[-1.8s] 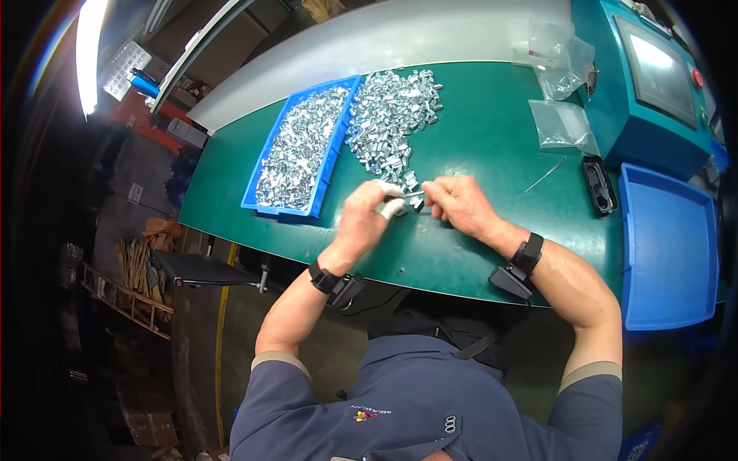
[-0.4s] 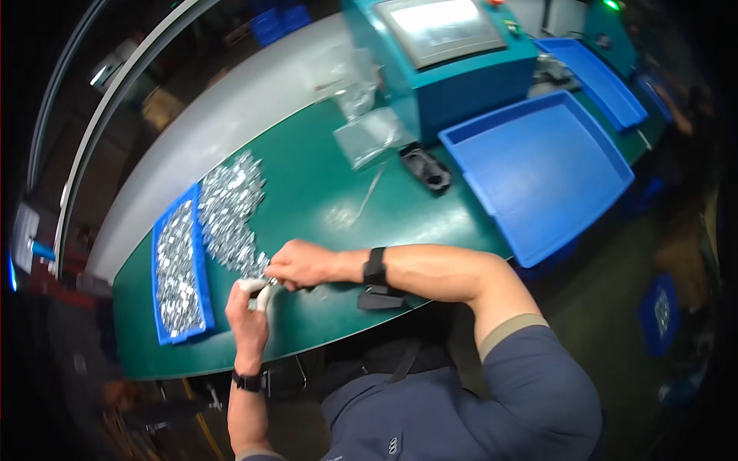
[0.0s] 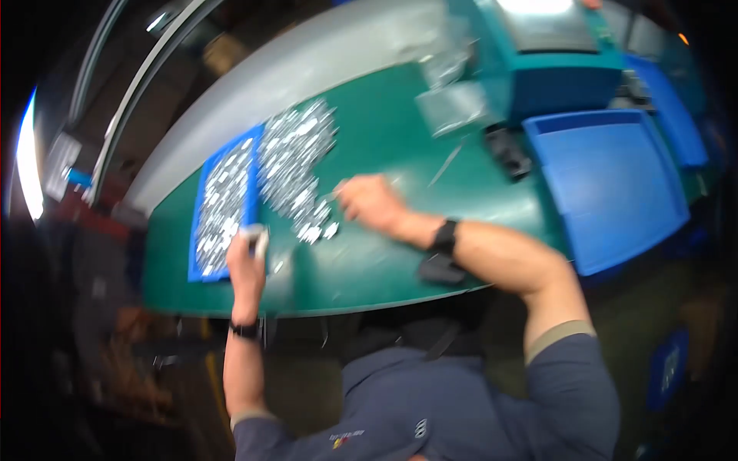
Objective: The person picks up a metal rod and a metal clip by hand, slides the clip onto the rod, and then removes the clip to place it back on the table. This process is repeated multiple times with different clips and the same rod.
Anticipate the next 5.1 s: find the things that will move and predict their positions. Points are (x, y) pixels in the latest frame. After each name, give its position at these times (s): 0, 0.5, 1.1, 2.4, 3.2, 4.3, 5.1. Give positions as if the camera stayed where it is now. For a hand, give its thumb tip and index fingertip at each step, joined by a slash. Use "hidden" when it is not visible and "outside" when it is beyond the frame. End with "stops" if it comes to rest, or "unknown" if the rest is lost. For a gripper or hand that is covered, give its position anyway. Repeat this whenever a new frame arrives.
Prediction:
thin metal rod: (329, 196) (329, 198) (320, 220) (328, 204) (324, 227) (331, 209) (319, 225)
small metal clip: hidden hidden hidden (292, 243) (315, 236) hidden hidden
left hand: (267, 235)/(262, 230) (328, 242)/(325, 227) (305, 228)/(305, 220) (273, 244)/(265, 236) (316, 243)/(311, 237) (283, 243)/(276, 236) (303, 244)/(299, 237)
right hand: (344, 190)/(346, 201) (339, 187)/(346, 208) (329, 210)/(337, 223) (337, 194)/(347, 215) (329, 212)/(337, 227) (336, 196)/(346, 216) (329, 214)/(336, 228)

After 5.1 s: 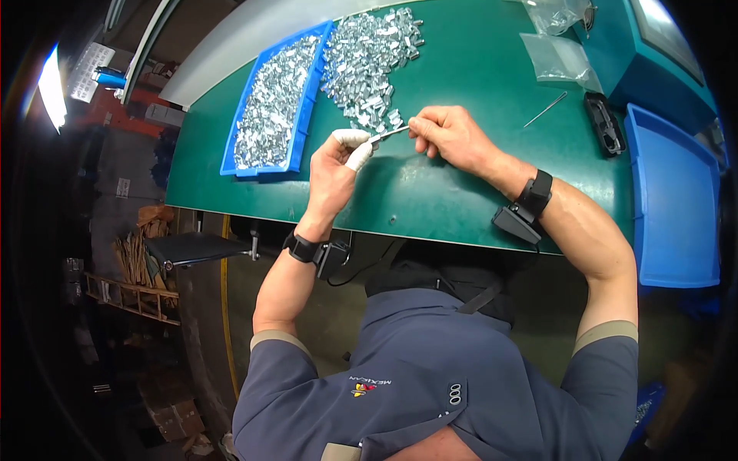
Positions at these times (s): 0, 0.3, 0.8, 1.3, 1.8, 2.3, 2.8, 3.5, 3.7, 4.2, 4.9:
thin metal rod: (395, 131) (396, 134) (392, 143) (401, 113) (404, 134) (414, 135) (399, 142) (402, 131) (401, 133) (400, 149) (405, 124)
small metal clip: hidden hidden hidden (362, 140) (383, 140) (395, 144) (393, 145) hidden hidden hidden hidden
small metal clip: hidden hidden hidden hidden hidden hidden hidden (377, 144) (382, 144) (397, 150) hidden
left hand: (369, 148)/(366, 140) (378, 147)/(376, 137) (368, 152)/(366, 142) (357, 145)/(354, 135) (386, 147)/(377, 141) (398, 148)/(392, 142) (389, 150)/(384, 143) (374, 151)/(369, 142) (378, 152)/(376, 143) (397, 154)/(394, 145) (352, 144)/(350, 130)
right hand: (410, 122)/(412, 140) (409, 124)/(409, 139) (406, 129)/(414, 154) (418, 107)/(420, 130) (422, 123)/(424, 138) (426, 123)/(431, 140) (405, 128)/(414, 151) (417, 121)/(421, 140) (416, 125)/(419, 140) (407, 137)/(418, 158) (417, 114)/(423, 139)

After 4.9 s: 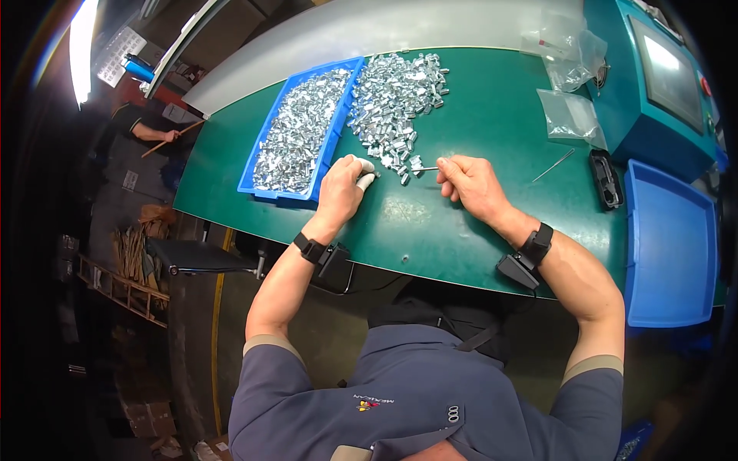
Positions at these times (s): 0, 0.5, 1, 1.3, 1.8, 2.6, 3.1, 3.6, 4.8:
thin metal rod: (428, 168) (421, 175) (424, 180) (425, 188) (433, 162) (444, 143) (422, 169) stops
small metal clip: (377, 174) (406, 180) (413, 183) (419, 190) hidden hidden hidden hidden hidden
left hand: (374, 179)/(373, 166) (399, 189)/(399, 181) (409, 189)/(408, 180) (416, 195)/(415, 187) (322, 147)/(322, 135) (420, 177)/(425, 161) (403, 154)/(404, 150) (410, 169)/(412, 164) (368, 184)/(362, 173)
right hand: (440, 160)/(442, 184) (435, 170)/(437, 187) (434, 174)/(440, 196) (429, 179)/(440, 204) (448, 155)/(450, 181) (462, 139)/(455, 164) (437, 164)/(439, 183) (440, 161)/(441, 182) (438, 170)/(437, 174)

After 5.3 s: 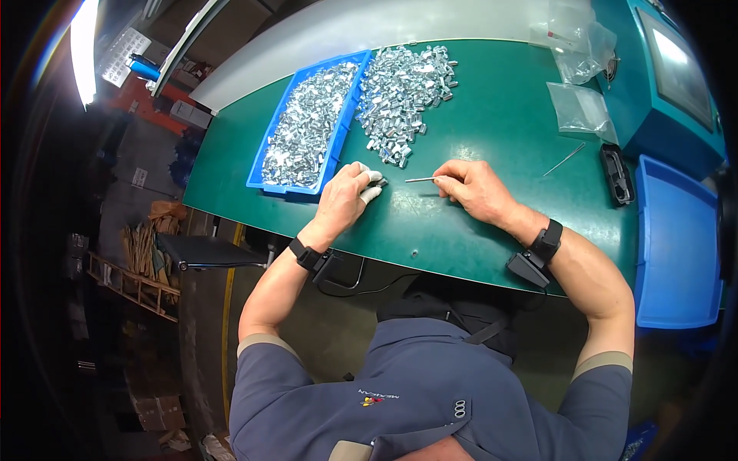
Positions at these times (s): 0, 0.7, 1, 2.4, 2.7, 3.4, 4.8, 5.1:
thin metal rod: (421, 180) (426, 189) (429, 163) (431, 182) (427, 178) (435, 159) (459, 182) (455, 184)
small metal clip: (382, 182) (419, 190) hidden hidden hidden hidden hidden hidden
small metal clip: hidden hidden hidden hidden hidden (377, 148) (436, 187) (435, 189)
left hand: (375, 190)/(378, 179) (414, 196)/(415, 188) (330, 147)/(328, 138) (423, 191)/(420, 182) (414, 186)/(410, 177) (373, 156)/(374, 145) (438, 194)/(431, 189) (434, 195)/(430, 190)
right hand: (439, 178)/(436, 181) (434, 183)/(439, 198) (444, 162)/(446, 181) (440, 178)/(447, 191) (439, 174)/(446, 192) (450, 156)/(452, 175) (463, 180)/(471, 192) (460, 176)/(469, 187)

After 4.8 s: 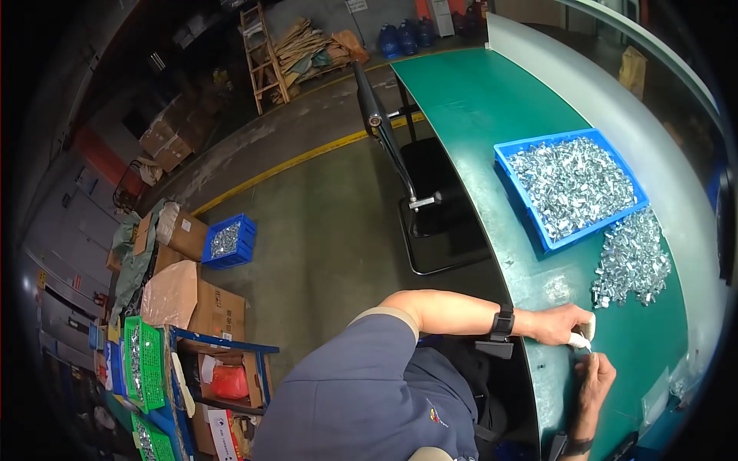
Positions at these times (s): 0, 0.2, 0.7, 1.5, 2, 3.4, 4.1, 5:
thin metal rod: (589, 350) (589, 350) (608, 330) (592, 330) (583, 335) (588, 340) (581, 334) (584, 331)
small metal clip: hidden hidden hidden hidden hidden hidden (595, 263) (585, 296)
left hand: (584, 347)/(584, 340) (584, 347)/(585, 340) (583, 191)/(591, 179) (580, 323)/(585, 314) (575, 329)/(583, 325) (564, 309)/(565, 303) (590, 265)/(596, 261) (580, 300)/(588, 292)
right hand: (593, 353)/(584, 362) (596, 351)/(590, 361) (609, 343)/(603, 349) (594, 346)/(592, 349) (589, 346)/(586, 353) (596, 349)/(590, 355) (588, 345)/(583, 351) (590, 343)/(586, 348)

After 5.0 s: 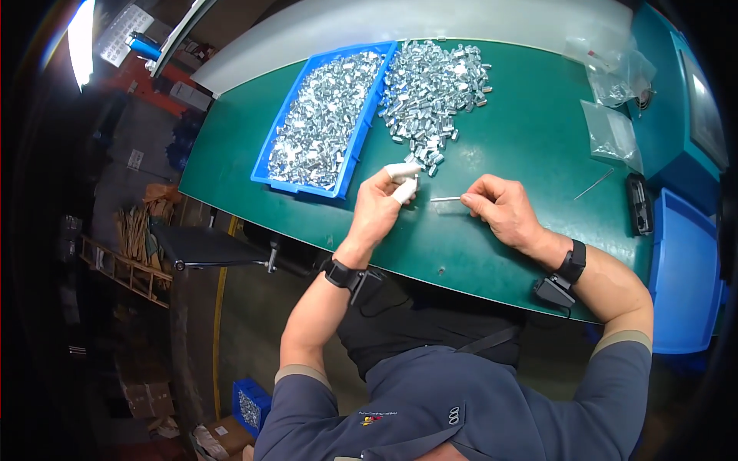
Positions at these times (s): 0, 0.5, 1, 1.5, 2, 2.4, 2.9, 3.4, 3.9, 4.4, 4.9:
thin metal rod: (447, 198) (456, 201) (454, 211) (452, 195) (451, 195) (453, 185) (459, 190) (463, 204) (458, 182) (454, 182) (455, 189)
small metal clip: (416, 176) (439, 201) (447, 212) hidden hidden hidden hidden hidden hidden hidden hidden
small metal clip: hidden hidden hidden (396, 140) (412, 163) (427, 185) (446, 191) (456, 204) hidden hidden hidden
small metal clip: hidden hidden hidden hidden hidden hidden hidden hidden hidden (425, 173) (442, 188)
left hand: (415, 185)/(416, 169) (436, 207)/(433, 196) (444, 217)/(442, 206) (387, 151)/(386, 138) (393, 152)/(384, 144) (423, 191)/(421, 181) (443, 197)/(443, 186) (453, 209)/(454, 200) (371, 148)/(368, 127) (418, 174)/(418, 167) (438, 193)/(438, 183)
right hand: (465, 198)/(470, 203) (468, 195)/(472, 209) (463, 203)/(470, 218) (469, 190)/(472, 206) (468, 191)/(472, 206) (471, 186)/(473, 193) (472, 186)/(474, 203) (467, 193)/(476, 218) (476, 175)/(478, 200) (472, 181)/(472, 193) (471, 184)/(470, 198)

